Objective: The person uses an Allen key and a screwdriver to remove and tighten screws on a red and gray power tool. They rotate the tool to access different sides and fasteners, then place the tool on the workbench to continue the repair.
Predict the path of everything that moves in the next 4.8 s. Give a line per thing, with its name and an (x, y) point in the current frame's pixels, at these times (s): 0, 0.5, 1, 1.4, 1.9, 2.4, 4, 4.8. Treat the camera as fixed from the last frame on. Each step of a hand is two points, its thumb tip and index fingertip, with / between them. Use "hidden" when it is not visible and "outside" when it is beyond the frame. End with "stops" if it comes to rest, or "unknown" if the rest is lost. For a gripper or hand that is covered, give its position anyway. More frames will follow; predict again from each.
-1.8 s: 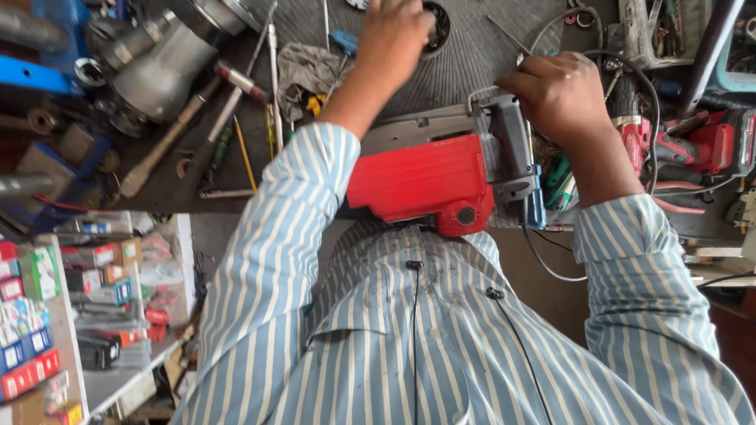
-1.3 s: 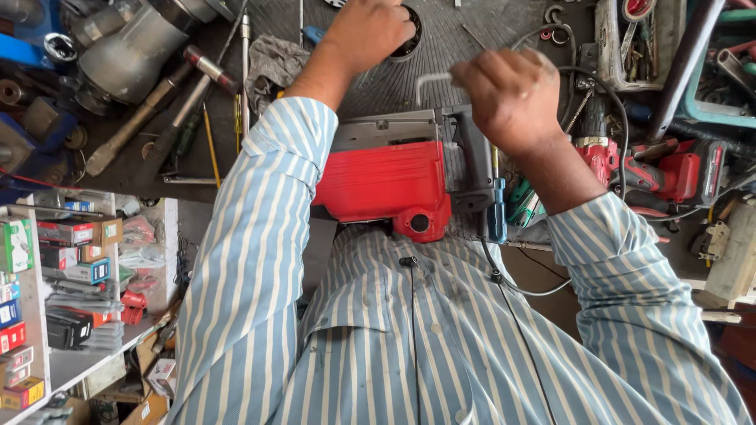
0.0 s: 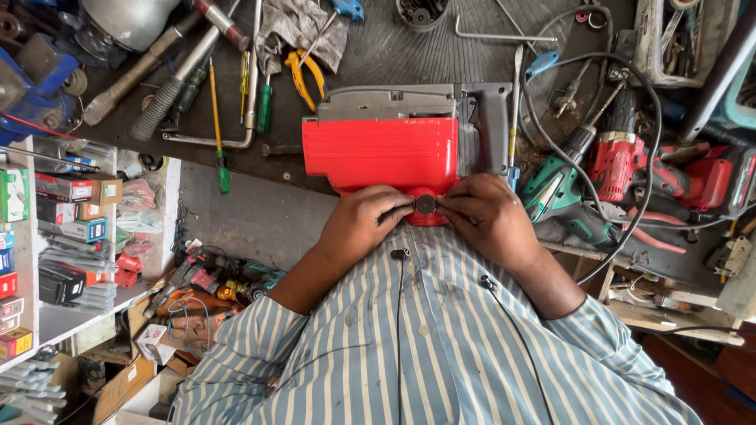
left hand: (408, 213)/(409, 198) (386, 138)/(381, 130) outside outside (403, 4)/(406, 3) outside outside (388, 186)/(386, 177)
right hand: (446, 216)/(444, 203) (477, 140)/(478, 118) (432, 15)/(425, 7) (434, 20)/(423, 13) (435, 4)/outside (467, 7)/outside (412, 11)/(415, 6) (415, 17)/(417, 3)

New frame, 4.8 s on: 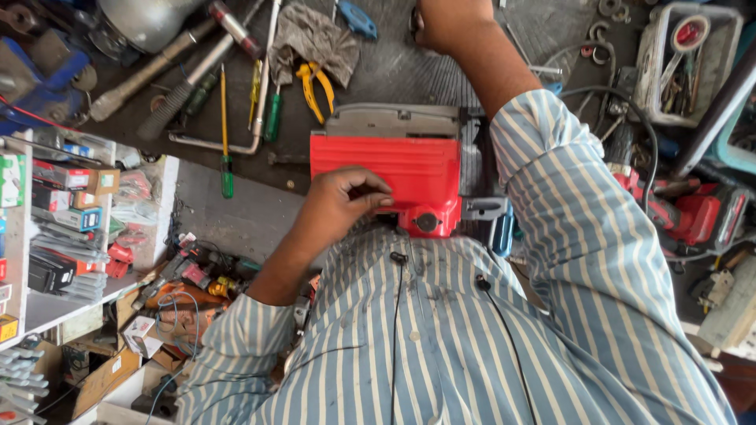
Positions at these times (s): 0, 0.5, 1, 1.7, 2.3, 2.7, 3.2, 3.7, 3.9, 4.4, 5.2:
green-handled screwdriver with steel shaft: (276, 97) (276, 97) (276, 97) (276, 97) (276, 97) (276, 97) (276, 97) (276, 97) (276, 97) (276, 97) (251, 126)
left hand: (389, 200)/(387, 191) (411, 224)/(411, 213) (408, 233)/(413, 220) (415, 232)/(417, 219) (418, 226)/(414, 210) (416, 229)/(417, 215) (418, 227)/(415, 215) (420, 226)/(414, 214) (423, 222)/(418, 212) (323, 135)/(309, 128) (218, 127)/(226, 117)
right hand: (425, 34)/(428, 21) (474, 54)/(482, 43) (458, 227)/(455, 215) (457, 226)/(458, 215) (456, 230)/(454, 219) (455, 232)/(448, 217) (453, 226)/(451, 215) (449, 224)/(453, 212) (454, 220)/(452, 209) (461, 220)/(459, 211) (460, 223)/(463, 212)

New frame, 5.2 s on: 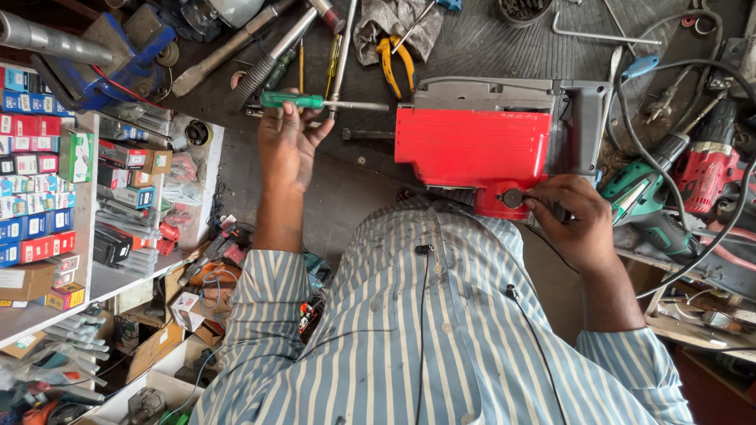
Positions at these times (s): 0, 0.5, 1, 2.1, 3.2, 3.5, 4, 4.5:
green-handled screwdriver with steel shaft: (321, 103) (374, 146) (490, 185) (502, 224) (494, 236) (512, 246) (443, 155) (517, 193)
left hand: (290, 103)/(296, 93) (372, 146)/(350, 104) (455, 204)/(478, 172) (459, 217)/(445, 212) (368, 180)/(399, 222) (385, 185)/(423, 228) (473, 165)/(467, 157) (521, 193)/(511, 182)
right hand: (528, 204)/(534, 193) (522, 204)/(525, 192) (567, 192)/(555, 175) (534, 244)/(531, 218) (514, 252)/(524, 241) (533, 236)/(533, 258) (562, 143)/(508, 150) (568, 173)/(513, 139)

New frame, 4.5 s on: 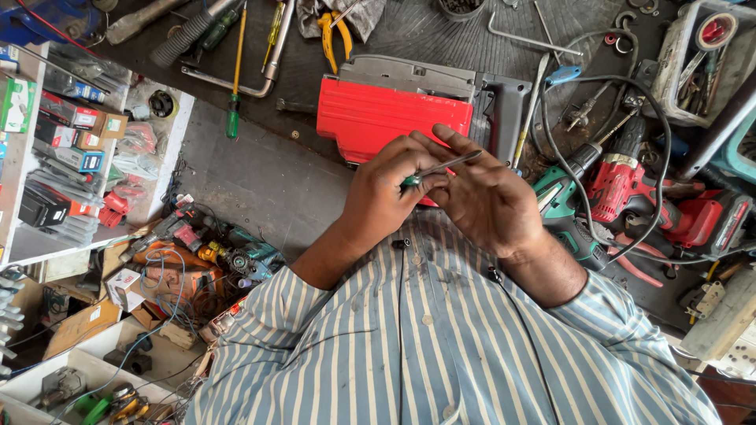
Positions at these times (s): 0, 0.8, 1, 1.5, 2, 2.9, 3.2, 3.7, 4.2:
green-handled screwdriver with steel shaft: (425, 175) (417, 156) (433, 175) (396, 147) (362, 151) (405, 210) (394, 197) (401, 178) (434, 193)
left hand: (441, 182)/(432, 170) (443, 197)/(421, 164) (438, 200)/(427, 167) (396, 183)/(397, 154) (357, 170)/(344, 150) (427, 209)/(422, 190) (422, 207)/(427, 194) (421, 195)/(444, 180) (453, 215)/(462, 169)
right hand: (478, 162)/(437, 128) (460, 179)/(460, 169) (466, 186)/(468, 177) (454, 193)/(450, 182) (451, 192)/(448, 182) (442, 197)/(440, 184) (441, 198)/(438, 185) (440, 198)/(441, 187) (441, 198)/(445, 187)

